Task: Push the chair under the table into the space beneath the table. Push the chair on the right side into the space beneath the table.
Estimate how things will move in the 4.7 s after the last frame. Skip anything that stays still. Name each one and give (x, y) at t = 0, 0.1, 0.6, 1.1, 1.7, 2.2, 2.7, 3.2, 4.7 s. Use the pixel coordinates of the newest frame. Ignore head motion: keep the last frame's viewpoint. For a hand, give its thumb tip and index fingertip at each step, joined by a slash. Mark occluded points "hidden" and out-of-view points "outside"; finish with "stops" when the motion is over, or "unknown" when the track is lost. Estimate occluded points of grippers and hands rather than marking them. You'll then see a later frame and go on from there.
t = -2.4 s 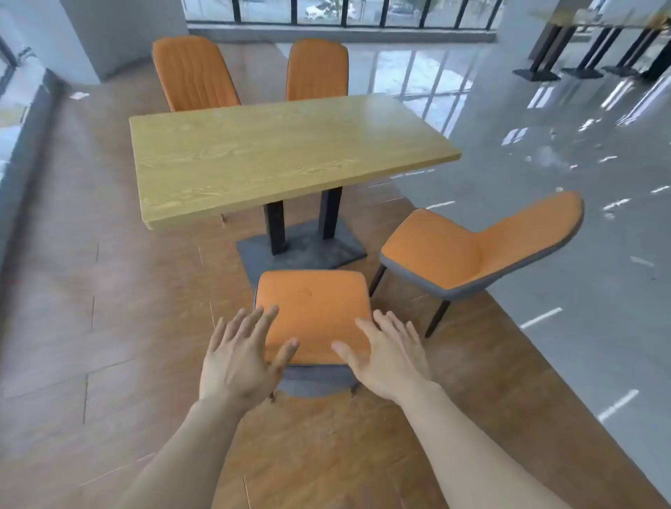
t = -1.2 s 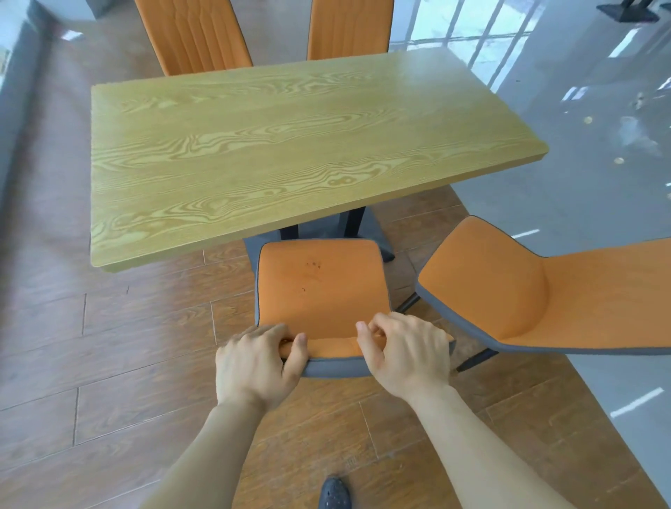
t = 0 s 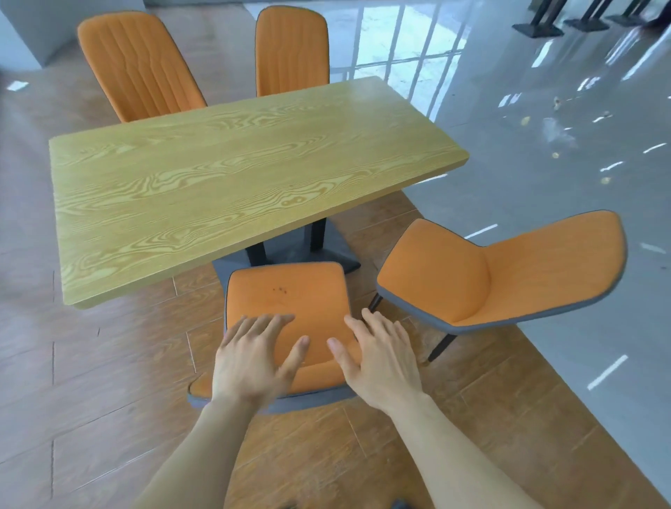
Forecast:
orange chair with grey back: (477, 278) (477, 278) (477, 278) (477, 278) (477, 278) (467, 265) (430, 240) (419, 235) hidden
left hand: (303, 334)/(291, 321) (348, 320)/(330, 299) outside/(619, 240) (655, 238)/(604, 224) (637, 244)/(590, 240) (597, 235)/(562, 239) (531, 208)/(507, 214) (512, 200)/(484, 205) outside
right hand: (334, 338)/(347, 315) (377, 321)/(386, 297) outside outside/(659, 210) (620, 225)/(584, 236) (584, 219)/(579, 235) (529, 192)/(529, 209) (514, 183)/(500, 199) outside

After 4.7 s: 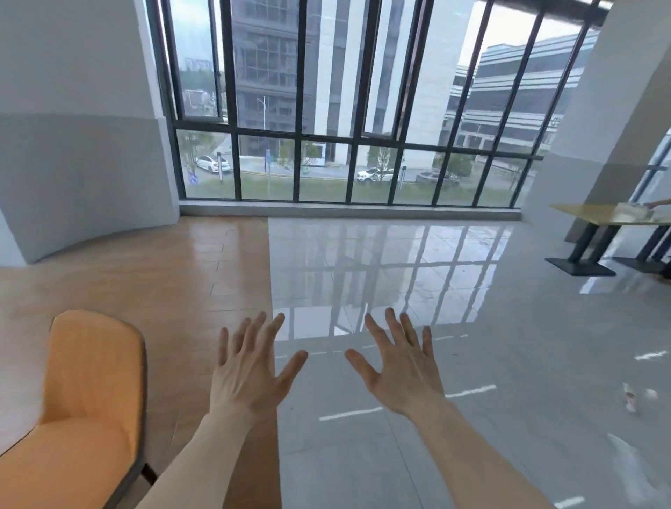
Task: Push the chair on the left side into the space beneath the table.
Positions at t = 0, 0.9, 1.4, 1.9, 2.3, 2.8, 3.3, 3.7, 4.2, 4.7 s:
orange chair with grey back: (79, 420) (79, 420) (79, 420) (79, 420) (79, 420) (79, 420) (71, 406) (42, 464) outside outside
left hand: (301, 351)/(279, 311) (259, 196)/(243, 188) (189, 171)/(169, 166) (106, 174)/(75, 173) (87, 256)/(69, 278) (108, 299)/(100, 322) (96, 330)/(106, 348) (70, 361)/(85, 376) (40, 401)/(55, 419) (44, 392)/(40, 431)
right hand: (353, 349)/(370, 309) (281, 191)/(284, 184) (204, 167)/(203, 162) (111, 171)/(90, 169) (67, 253)/(20, 267) (93, 300)/(61, 323) (85, 328)/(84, 338) (52, 358)/(50, 370) (22, 396)/(20, 410) (29, 385)/outside

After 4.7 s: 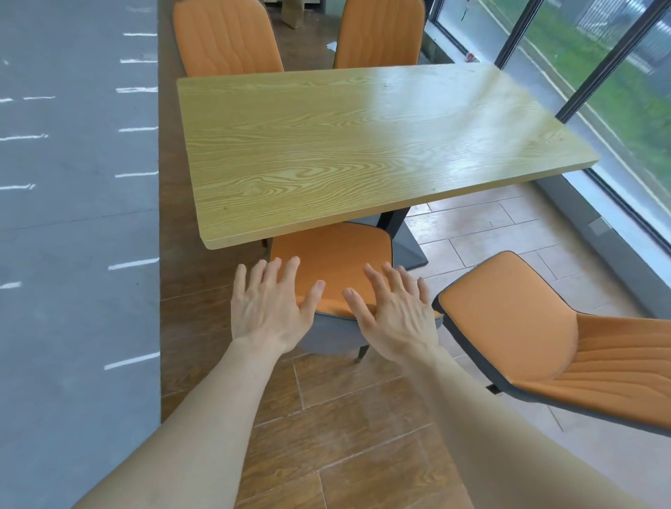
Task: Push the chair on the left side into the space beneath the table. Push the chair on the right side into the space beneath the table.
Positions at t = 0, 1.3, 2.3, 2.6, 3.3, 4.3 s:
orange chair with grey back: (545, 341) (545, 341) (551, 343) (549, 342) (508, 288) (494, 280)
left hand: (317, 281)/(296, 260) outside outside outside outside/(646, 301) outside/(628, 287)
right hand: (349, 289)/(365, 265) outside outside outside outside/(666, 292) (670, 266)/(652, 283)

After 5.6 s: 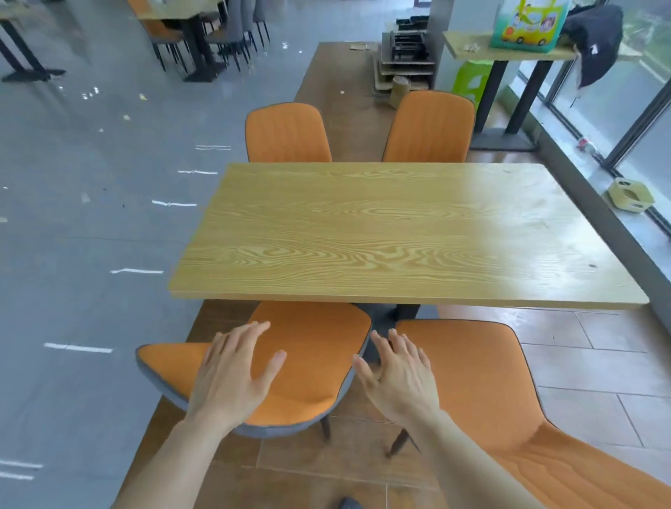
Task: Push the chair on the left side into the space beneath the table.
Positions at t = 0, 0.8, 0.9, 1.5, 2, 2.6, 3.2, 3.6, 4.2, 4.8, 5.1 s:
orange chair with grey back: (283, 367) (278, 365) (277, 365) (283, 367) (287, 380) (283, 393) (283, 392) (283, 389) (272, 370) stops
left hand: (280, 348)/(269, 322) (187, 338)/(201, 342) (184, 337)/(197, 345) (188, 354)/(193, 368) (200, 388)/(198, 409) (196, 414)/(194, 435) (204, 413)/(204, 429) (205, 412)/(205, 428) (205, 419)/(213, 381) outside outside
right hand: (355, 353)/(374, 328) (207, 363)/(239, 383) (203, 364)/(235, 386) (201, 382)/(240, 408) (221, 418)/(267, 437) (220, 441)/(265, 451) (236, 434)/(275, 446) (238, 431)/(273, 419) (233, 438)/(276, 389) outside/(58, 259) outside

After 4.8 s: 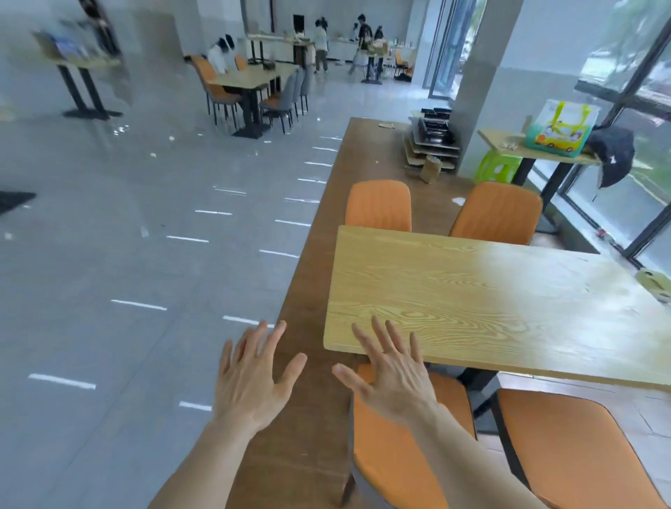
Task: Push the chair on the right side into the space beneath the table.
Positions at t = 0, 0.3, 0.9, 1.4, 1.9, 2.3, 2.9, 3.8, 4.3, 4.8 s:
orange chair with grey back: (379, 207) (379, 207) (379, 207) (379, 207) (379, 207) (379, 207) (379, 207) (379, 207) (386, 219) (394, 223)
left hand: (299, 355)/(281, 319) (206, 294)/(191, 266) (175, 152)/(164, 142) (185, 124)/(179, 117) (228, 100)/(228, 97) (279, 89)/(282, 88) (359, 97)/(367, 96) (404, 152)/(419, 161) (385, 180)/(387, 195) (394, 176)/(399, 183)
right hand: (339, 364)/(355, 319) (242, 300)/(265, 262) (199, 163)/(214, 148) (205, 133)/(219, 121) (239, 108)/(254, 101) (289, 97)/(304, 94) (364, 101)/(383, 103) (390, 158)/(390, 176) (376, 185)/(367, 203) (386, 178)/(378, 196)

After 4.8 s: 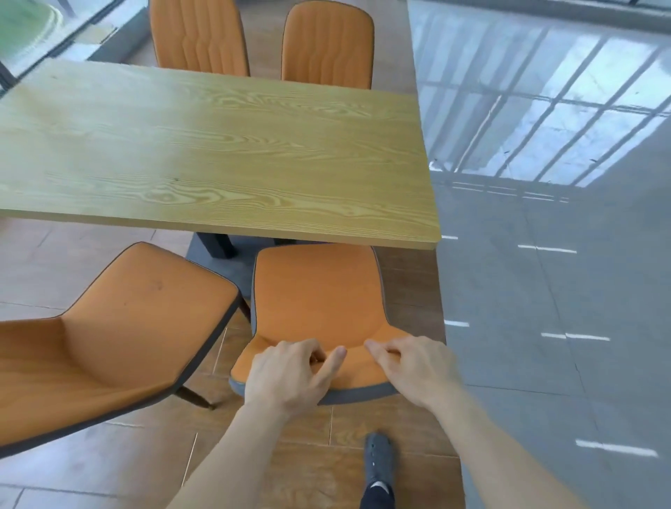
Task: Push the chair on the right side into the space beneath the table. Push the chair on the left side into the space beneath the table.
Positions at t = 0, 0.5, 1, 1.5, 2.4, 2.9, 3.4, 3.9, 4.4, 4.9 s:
orange chair with stained seat: (110, 341) (110, 341) (110, 341) (110, 341) (110, 341) (110, 341) (54, 337) (18, 352) (5, 344) (23, 314)
orange chair with grey back: (318, 320) (305, 332) stops
left hand: (341, 346)/(313, 372) (297, 368)/(276, 382) (292, 366)/(273, 377) (290, 364)/(280, 345) outside outside outside outside outside outside
right hand: (368, 344)/(371, 346) (330, 369)/(343, 369) (325, 369)/(339, 372) (324, 370)/(348, 347) outside/(10, 327) outside outside outside outside outside

